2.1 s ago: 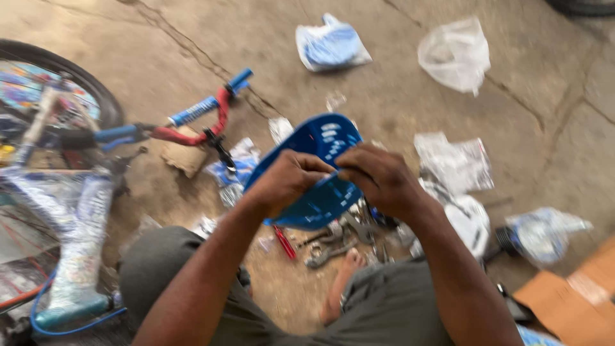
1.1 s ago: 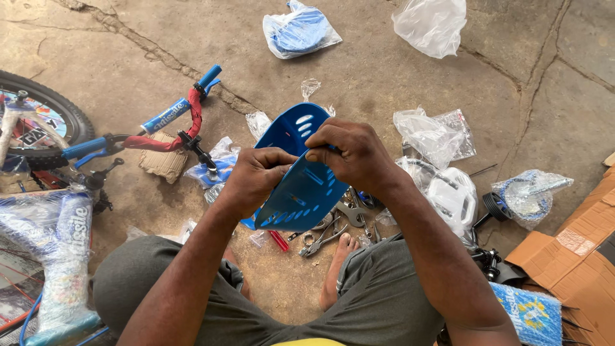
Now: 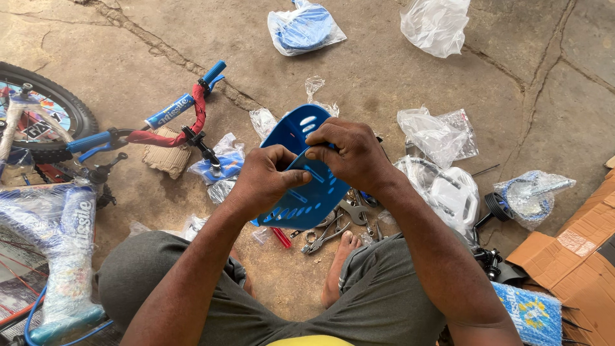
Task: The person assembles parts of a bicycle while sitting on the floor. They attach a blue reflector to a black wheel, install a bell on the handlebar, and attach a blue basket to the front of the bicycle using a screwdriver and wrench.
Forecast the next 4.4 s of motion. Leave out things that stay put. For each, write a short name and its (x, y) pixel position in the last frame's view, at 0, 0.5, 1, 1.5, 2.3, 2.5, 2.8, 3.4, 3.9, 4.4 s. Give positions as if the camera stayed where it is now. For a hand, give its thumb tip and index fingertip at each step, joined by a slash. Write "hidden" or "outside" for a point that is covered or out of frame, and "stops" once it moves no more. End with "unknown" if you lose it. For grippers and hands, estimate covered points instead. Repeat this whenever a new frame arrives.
blue plastic bicycle basket: (303, 170) (300, 159) (303, 157) (302, 158) (298, 169) (295, 168) (303, 172) (306, 177) (275, 133) (272, 143)
left hand: (309, 179)/(301, 168) (313, 176)/(309, 165) (313, 177)/(309, 166) (299, 160)/(305, 167) (294, 161)/(297, 170) (290, 154)/(295, 167) (302, 164)/(303, 170) (305, 147)/(303, 170) (274, 117)/(288, 139) (263, 109)/(272, 150)
right hand: (308, 152)/(311, 145) (312, 152)/(316, 144) (312, 154)/(315, 145) (311, 155)/(316, 147) (305, 155)/(310, 146) (307, 150)/(311, 142) (306, 152)/(311, 144) (305, 142)/(310, 131) (290, 147)/(299, 147) (286, 147)/(299, 156)

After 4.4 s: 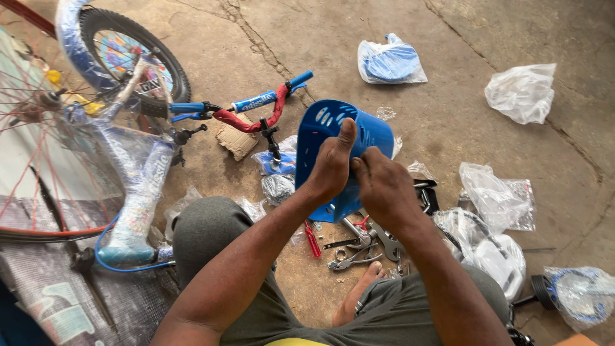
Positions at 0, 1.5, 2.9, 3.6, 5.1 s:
blue plastic bicycle basket: (343, 154) (355, 152) (364, 151) (370, 150) (367, 142)
black basket mounting bracket: hidden hidden hidden (371, 173) (369, 160)
left hand: (348, 121)/(341, 160) (326, 116)/(321, 149) (344, 131)/(349, 140) (352, 141)/(362, 149) (367, 165)/(371, 152)
right hand: (355, 161)/(363, 173) (349, 181)/(350, 170) (327, 199)/(337, 175) (387, 176)/(386, 163) (378, 168)/(382, 161)

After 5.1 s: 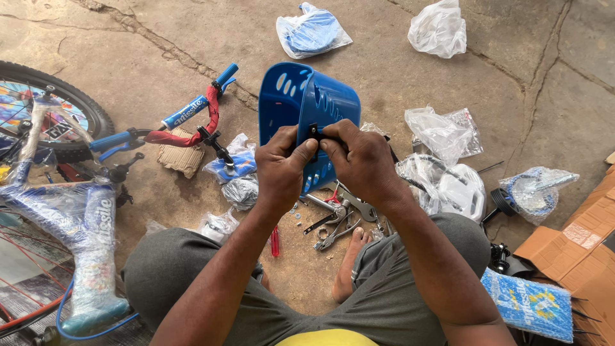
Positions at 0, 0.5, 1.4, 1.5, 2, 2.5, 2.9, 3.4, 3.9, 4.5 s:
blue plastic bicycle basket: (307, 120) (293, 112) (289, 109) (296, 115) (315, 141) (312, 172) (311, 174) (314, 181) (323, 180) (317, 178)
black basket mounting bracket: (315, 137) (310, 137) (308, 144) (310, 139) (305, 146) (310, 167) (312, 169) (305, 178) (318, 180) (324, 175)
left hand: (315, 143)/(315, 129) (302, 135)/(304, 134) (299, 132)/(299, 139) (298, 126)/(301, 133) (291, 121)/(303, 131) (302, 132)/(307, 152) (300, 136)/(307, 153) (297, 141)/(308, 155) (310, 142)/(316, 160) (311, 138)/(320, 158)
right hand: (326, 142)/(328, 135) (314, 150)/(308, 148) (303, 147)/(302, 149) (306, 147)/(313, 157) (376, 110)/(367, 97) (317, 152)/(313, 144) (317, 160)/(311, 153) (307, 167)/(312, 158) (333, 172)/(319, 160) (316, 166)/(321, 155)

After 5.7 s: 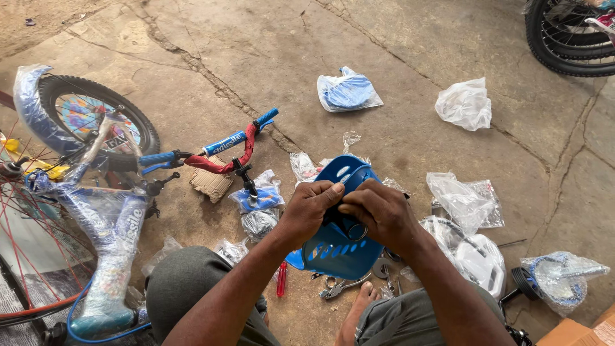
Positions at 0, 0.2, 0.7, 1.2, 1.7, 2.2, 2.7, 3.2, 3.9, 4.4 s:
blue plastic bicycle basket: (341, 221) (342, 221) (342, 219) (340, 213) (343, 218) (341, 217) (321, 170) (311, 190) (327, 175) (323, 179)
black basket mounting bracket: (347, 224) (347, 223) (346, 219) (344, 215) (345, 222) (339, 221) (335, 182) (334, 157) hidden hidden
left hand: (340, 185)/(344, 206) (340, 185)/(343, 206) (338, 183)/(338, 205) (335, 182)/(335, 203) (339, 186)/(340, 208) (331, 186)/(334, 205) (313, 180)/(309, 170) (317, 182)/(317, 173) (298, 152)/(291, 155) (280, 144)/(281, 153)
right hand: (343, 208)/(347, 199) (348, 211)/(349, 201) (348, 208)/(356, 200) (362, 208)/(355, 206) (342, 209)/(349, 200) (338, 204)/(347, 199) (328, 207)/(354, 169) (343, 180)/(344, 174) (386, 173)/(382, 176) (304, 247)/(306, 243)

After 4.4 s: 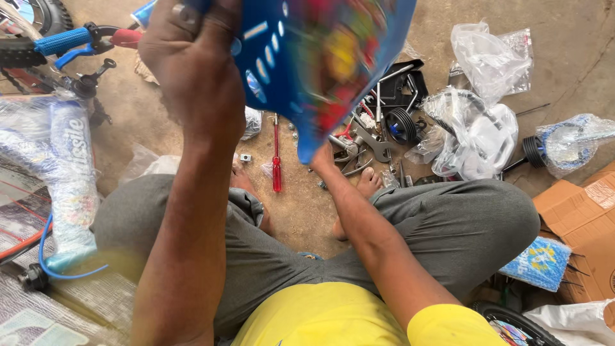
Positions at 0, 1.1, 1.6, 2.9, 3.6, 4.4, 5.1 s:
blue plastic bicycle basket: (312, 58) (342, 204) (344, 190) (337, 185) (344, 191) (340, 189) (333, 190)
left hand: outside/(239, 17) (367, 117)/(338, 124) (341, 110)/(331, 96) (343, 99)/(331, 91) (341, 97)/(333, 94) (340, 97)/(333, 97) (341, 97)/(326, 101)
right hand: (297, 134)/(298, 130) (393, 32)/(393, 27) (345, 96)/(340, 89) (350, 82)/(346, 73) (356, 86)/(353, 75) (352, 89)/(351, 75) (345, 78)/(329, 98)

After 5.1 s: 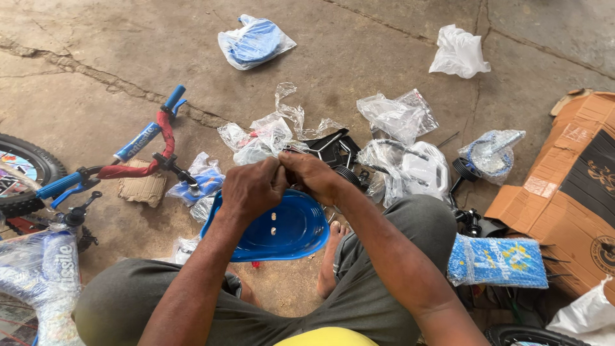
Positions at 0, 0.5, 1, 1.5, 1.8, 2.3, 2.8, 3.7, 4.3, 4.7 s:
small silver bolt with nut: hidden hidden hidden (274, 159) (279, 150) (287, 150) (288, 148) (285, 140) (284, 148) (282, 155)
left hand: (283, 168)/(272, 174) (275, 168)/(264, 174) (280, 178)/(273, 163) (285, 163)/(280, 150) (280, 156)/(278, 145) (285, 156)/(287, 142) (284, 154)/(288, 145) (282, 144)/(282, 137) (279, 151)/(284, 143) (276, 160)/(279, 151)
right hand: (284, 154)/(277, 172) (289, 190)/(285, 181) (291, 151)/(288, 152) (285, 149)/(280, 149) (288, 149)/(282, 147) (294, 148)/(288, 143) (297, 143)/(290, 138) (292, 144)/(291, 137) (300, 140)/(290, 140) (290, 145)/(280, 145)

